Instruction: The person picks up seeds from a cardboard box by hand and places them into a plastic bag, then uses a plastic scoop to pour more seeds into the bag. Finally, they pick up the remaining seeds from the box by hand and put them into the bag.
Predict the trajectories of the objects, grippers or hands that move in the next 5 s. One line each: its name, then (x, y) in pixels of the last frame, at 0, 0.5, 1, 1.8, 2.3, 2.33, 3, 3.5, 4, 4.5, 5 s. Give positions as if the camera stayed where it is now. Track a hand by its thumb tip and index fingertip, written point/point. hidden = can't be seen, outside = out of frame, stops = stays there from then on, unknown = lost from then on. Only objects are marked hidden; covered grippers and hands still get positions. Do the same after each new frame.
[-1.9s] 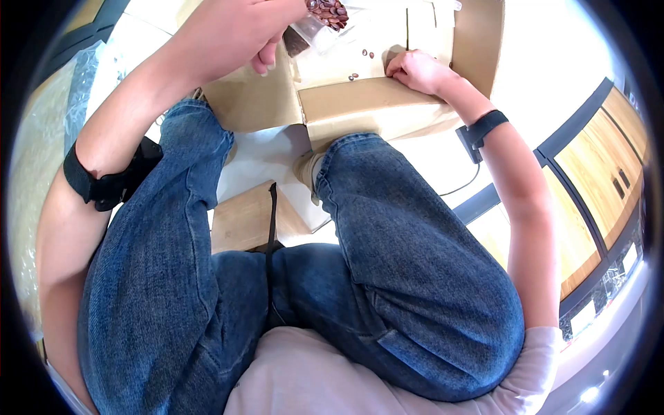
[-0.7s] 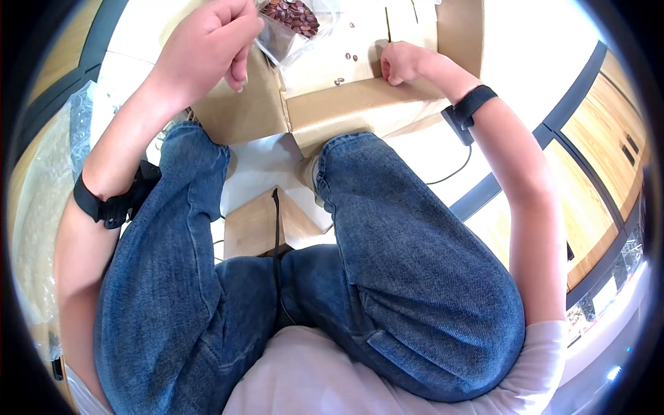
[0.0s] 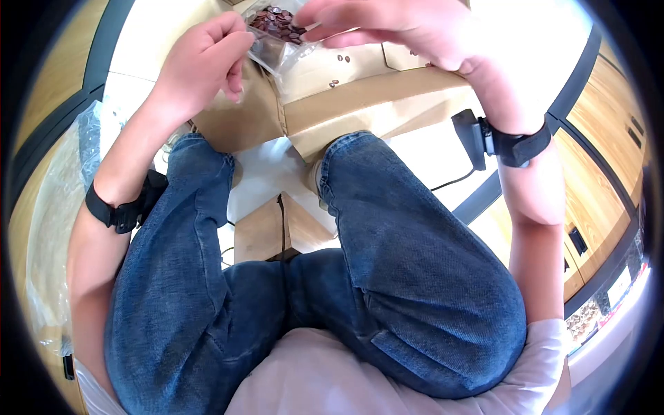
clear plastic bag of seeds: (276, 33) (277, 32) (278, 30) (280, 29) (296, 25) (298, 26) (286, 27) (282, 31) (275, 30) stops
small dark brown seed: (347, 58) (347, 58) (347, 58) (347, 58) (347, 58) (347, 58) (347, 58) (347, 58) (338, 71) hidden hidden
left hand: (251, 31)/(236, 52) (247, 30)/(234, 52) (249, 29)/(239, 48) (254, 28)/(240, 47) (268, 28)/(255, 45) (269, 28)/(256, 45) (258, 32)/(246, 50) (254, 33)/(242, 53) (247, 34)/(234, 53) stops
right hand: (347, 10)/(323, 14) (422, 46)/(416, 42) (418, 50)/(416, 48) (369, 19)/(366, 12) (337, 27)/(345, 31) (337, 27)/(345, 32) (351, 14)/(350, 6) (345, 58)/(337, 54) (344, 59)/(345, 57) (345, 74)/(342, 71) (340, 75)/(339, 70)

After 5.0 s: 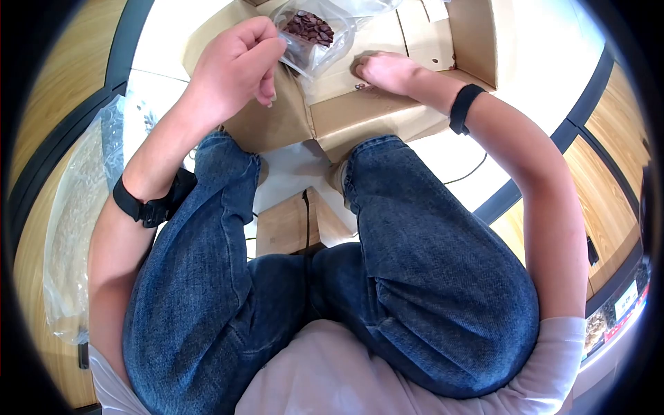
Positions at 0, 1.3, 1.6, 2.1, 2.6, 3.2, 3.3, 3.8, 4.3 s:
clear plastic bag of seeds: (310, 37) (312, 39) (310, 39) (311, 39) (312, 37) (315, 37) (311, 37) (279, 45) (275, 72)
left hand: (284, 39)/(271, 57) (283, 41)/(271, 61) (285, 42)/(270, 62) (284, 41)/(269, 61) (283, 41)/(271, 61) (288, 41)/(274, 59) (285, 41)/(272, 60) (289, 60)/(278, 77) (283, 92)/(276, 98)
right hand: (369, 76)/(368, 71) (396, 61)/(395, 56) (395, 60)/(394, 57) (391, 72)/(383, 67) (379, 75)/(373, 68) (382, 79)/(380, 76) (373, 67)/(372, 63) (321, 47)/(313, 34) (358, 70)/(347, 67)

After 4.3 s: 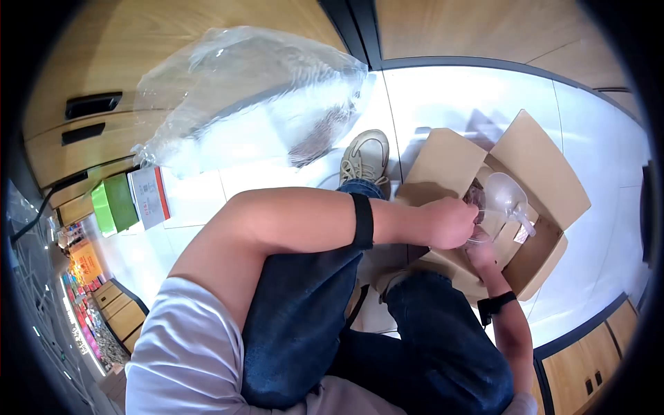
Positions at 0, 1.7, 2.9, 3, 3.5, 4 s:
clear plastic bag of seeds: (477, 211) (481, 225) stops
right hand: (466, 235)/(463, 228) (467, 247)/(468, 245) (470, 234)/(475, 228) (470, 234)/(475, 228) (475, 239)/(477, 238) (501, 237)/(505, 230)

